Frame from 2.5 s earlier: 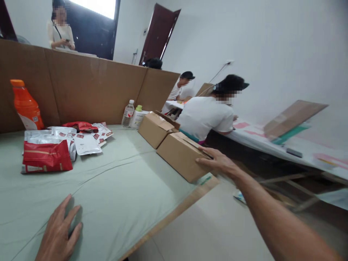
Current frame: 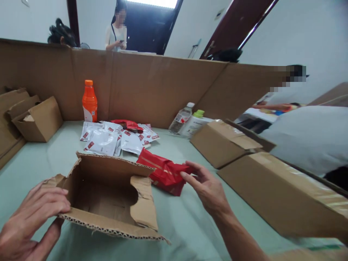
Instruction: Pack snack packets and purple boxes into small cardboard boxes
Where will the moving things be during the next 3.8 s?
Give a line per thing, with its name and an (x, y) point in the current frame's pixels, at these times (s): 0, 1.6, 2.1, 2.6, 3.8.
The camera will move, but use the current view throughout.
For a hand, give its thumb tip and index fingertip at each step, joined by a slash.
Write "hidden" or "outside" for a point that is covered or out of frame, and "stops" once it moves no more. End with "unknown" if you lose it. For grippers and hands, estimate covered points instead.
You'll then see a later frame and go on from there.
red snack packet: (163, 173) (159, 167) (167, 178) (196, 196) hidden
right hand: (179, 170)/(181, 163) (162, 163)/(159, 155) (177, 175)/(176, 177) (207, 203)/(200, 194) unknown

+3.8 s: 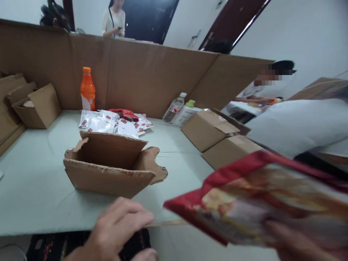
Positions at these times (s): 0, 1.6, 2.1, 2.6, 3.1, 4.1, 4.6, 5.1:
small cardboard box with torn flaps: (111, 168) (125, 165) (124, 168) (124, 170) (119, 170) (120, 173) (121, 174) (116, 168)
white Super Meal packet: (128, 128) (125, 129) (126, 137) (128, 155) (110, 166) (111, 165) (111, 165) hidden
white Super Meal packet: (102, 125) (102, 125) (102, 125) (102, 125) (102, 125) (98, 134) (100, 144) (102, 164)
left hand: (148, 248)/(152, 211) (95, 177)/(98, 180) (84, 183)/(93, 183) (84, 186)/(93, 183) (83, 182)/(86, 184) unknown

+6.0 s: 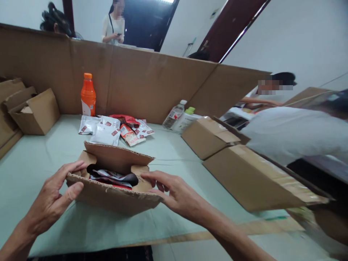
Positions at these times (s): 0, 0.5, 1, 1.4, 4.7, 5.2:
small cardboard box with torn flaps: (115, 181) (117, 178) (114, 177) (175, 160) (189, 134) (189, 134)
red snack packet: (125, 120) (125, 120) (125, 120) (125, 120) (125, 120) (122, 114)
left hand: (80, 180)/(86, 163) (85, 171)/(82, 151) (85, 172)/(93, 164) (108, 178)/(107, 162) unknown
right hand: (149, 188)/(137, 178) (152, 177)/(148, 149) (135, 207)/(122, 172) (190, 173)/(191, 154) (143, 153)/(135, 153) (125, 112)/(127, 110)

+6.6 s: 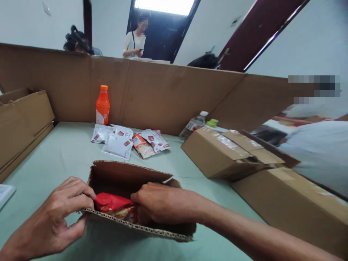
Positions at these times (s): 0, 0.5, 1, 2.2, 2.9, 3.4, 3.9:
small brown cardboard box: (139, 202) (137, 192) (141, 202) (137, 197) (138, 196) (139, 200) (130, 196)
red snack packet: (117, 205) (128, 206) stops
white Super Meal packet: (119, 144) (119, 144) (131, 138) (129, 194) stops
white Super Meal packet: hidden hidden (119, 144) (119, 144) (124, 139) (154, 178) (112, 188)
left hand: (80, 210)/(93, 219) (91, 211)/(116, 189) (84, 218)/(102, 214) (88, 212)/(104, 199) (94, 213)/(110, 197) (87, 214)/(104, 206) (89, 212)/(105, 192)
right hand: (141, 209)/(140, 218) (132, 138)/(130, 136) (135, 143)/(138, 143) (145, 157)/(138, 161) (124, 135)/(126, 137) (168, 178)/(149, 177) (123, 194)/(113, 188)

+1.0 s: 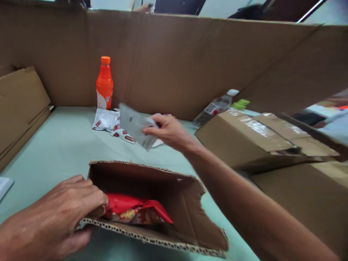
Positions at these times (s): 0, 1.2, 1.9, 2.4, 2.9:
small brown cardboard box: (150, 207) (145, 201) (146, 199) (147, 204) (135, 201)
white Super Meal packet: (137, 126) (134, 194) stops
white Super Meal packet: (122, 133) (122, 133) (128, 127) (182, 199) (114, 184)
left hand: (81, 224)/(101, 221) (85, 217)/(103, 204) (92, 217)/(112, 200) (85, 220)/(103, 211) (87, 216)/(105, 196)
right hand: (142, 131)/(145, 132) (158, 154)/(146, 158) (127, 122)/(130, 123) (202, 197)/(173, 200) (126, 193)/(116, 184)

